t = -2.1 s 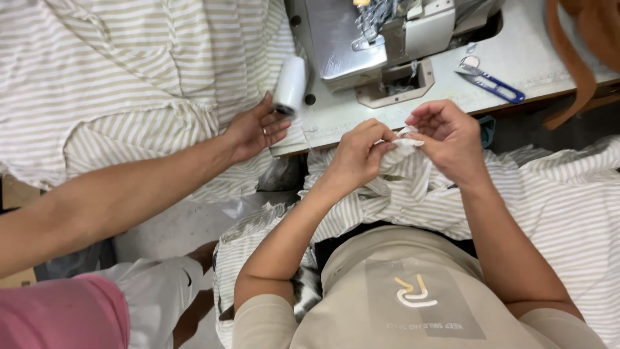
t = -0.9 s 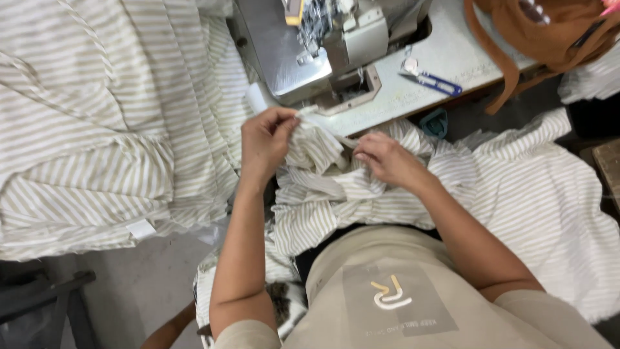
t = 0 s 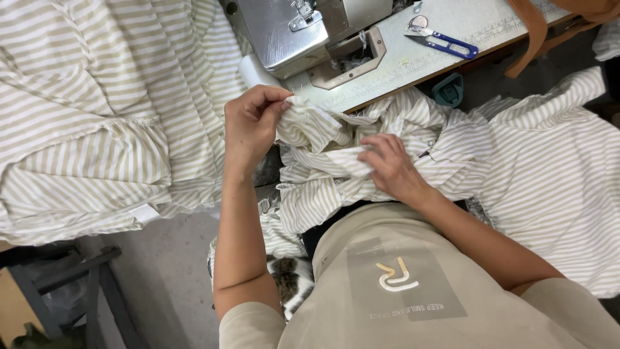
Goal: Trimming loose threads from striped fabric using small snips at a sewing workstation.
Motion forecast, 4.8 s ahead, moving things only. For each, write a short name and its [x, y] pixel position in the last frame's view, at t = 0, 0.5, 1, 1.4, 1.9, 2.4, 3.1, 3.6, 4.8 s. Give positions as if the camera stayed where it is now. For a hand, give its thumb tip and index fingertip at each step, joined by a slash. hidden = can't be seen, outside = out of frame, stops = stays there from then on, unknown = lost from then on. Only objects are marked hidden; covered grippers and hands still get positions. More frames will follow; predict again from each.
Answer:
beige and white striped garment: [356, 153] [339, 160] [336, 153] [338, 155] [337, 154] [339, 153] [344, 159] [349, 158] [353, 158]
left hand: [288, 99]/[291, 96] [252, 139]/[256, 143] [258, 68]/[257, 74] [261, 68]/[252, 65] [269, 75]/[255, 64] [269, 80]/[266, 70] [310, 106]/[316, 103] [319, 103]/[320, 102] [325, 114]/[331, 108]
right hand: [371, 163]/[360, 157] [362, 130]/[334, 147] [337, 104]/[332, 103] [316, 118]/[321, 98] [322, 98]/[329, 99] [326, 97]/[333, 101] [325, 118]/[326, 111] [348, 108]/[339, 112] [337, 107]/[340, 111]

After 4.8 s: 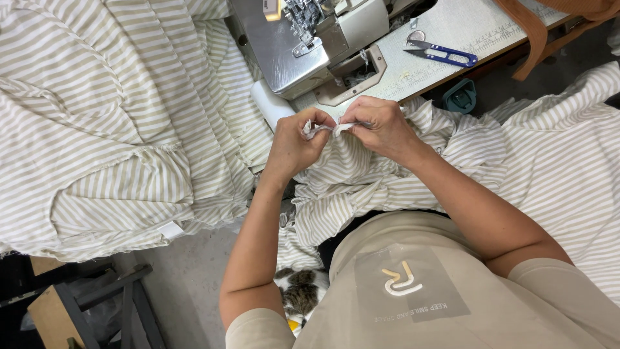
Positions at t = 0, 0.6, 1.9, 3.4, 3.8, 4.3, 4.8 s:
beige and white striped garment: [358, 172] [360, 171] [366, 171] [367, 171] [368, 172] stops
left hand: [329, 132]/[334, 126] [291, 123]/[297, 121] [291, 146]/[296, 148] [346, 145]/[347, 126] [343, 144]/[350, 120] [344, 145]/[353, 108] [342, 148]/[340, 98]
right hand: [340, 125]/[343, 128] [376, 148]/[385, 142] [427, 126]/[425, 107] [353, 133]/[353, 139] [351, 135]/[353, 139] [354, 135]/[343, 140] [359, 133]/[359, 144]

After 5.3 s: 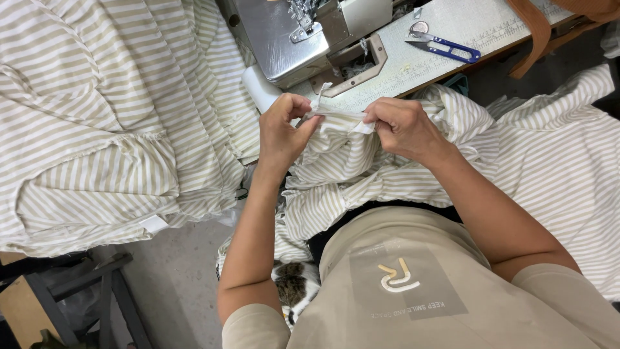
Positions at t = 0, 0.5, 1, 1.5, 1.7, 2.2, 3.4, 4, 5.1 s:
left hand: [323, 116]/[307, 111] [317, 123]/[308, 117] [321, 121]/[302, 108] [324, 107]/[322, 108] [324, 103]/[319, 94] [338, 95]/[336, 93] [362, 126]/[367, 126] [359, 126]/[360, 121] [356, 136]/[358, 133]
right hand: [374, 115]/[372, 127] [375, 115]/[368, 128] [375, 115]/[369, 130] [370, 117]/[368, 127] [373, 116]/[369, 128] [374, 115]/[372, 121] [370, 119]/[369, 119] [366, 119]/[367, 121] [375, 128]/[374, 142]

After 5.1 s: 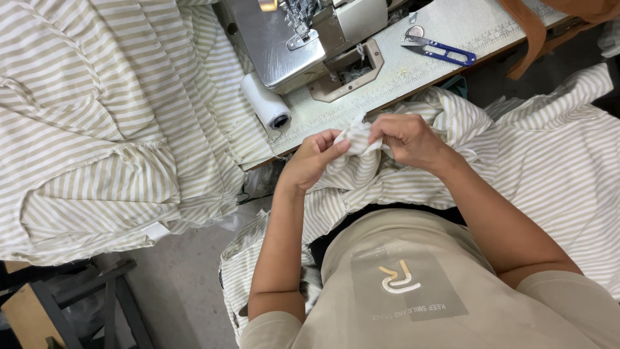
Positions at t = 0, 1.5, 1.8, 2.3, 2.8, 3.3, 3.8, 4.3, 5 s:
left hand: [354, 141]/[356, 137] [355, 188]/[353, 184] [344, 188]/[333, 181] [340, 171]/[335, 166] [329, 137]/[314, 133] [320, 123]/[310, 122] [308, 126]/[315, 115] [348, 148]/[348, 140] [336, 138]/[337, 133]
right hand: [373, 132]/[372, 146] [385, 182]/[384, 198] [383, 163]/[375, 179] [381, 152]/[378, 167] [376, 137]/[373, 148] [373, 134]/[373, 146] [372, 132]/[367, 147] [370, 133]/[359, 151] [363, 158]/[358, 166]

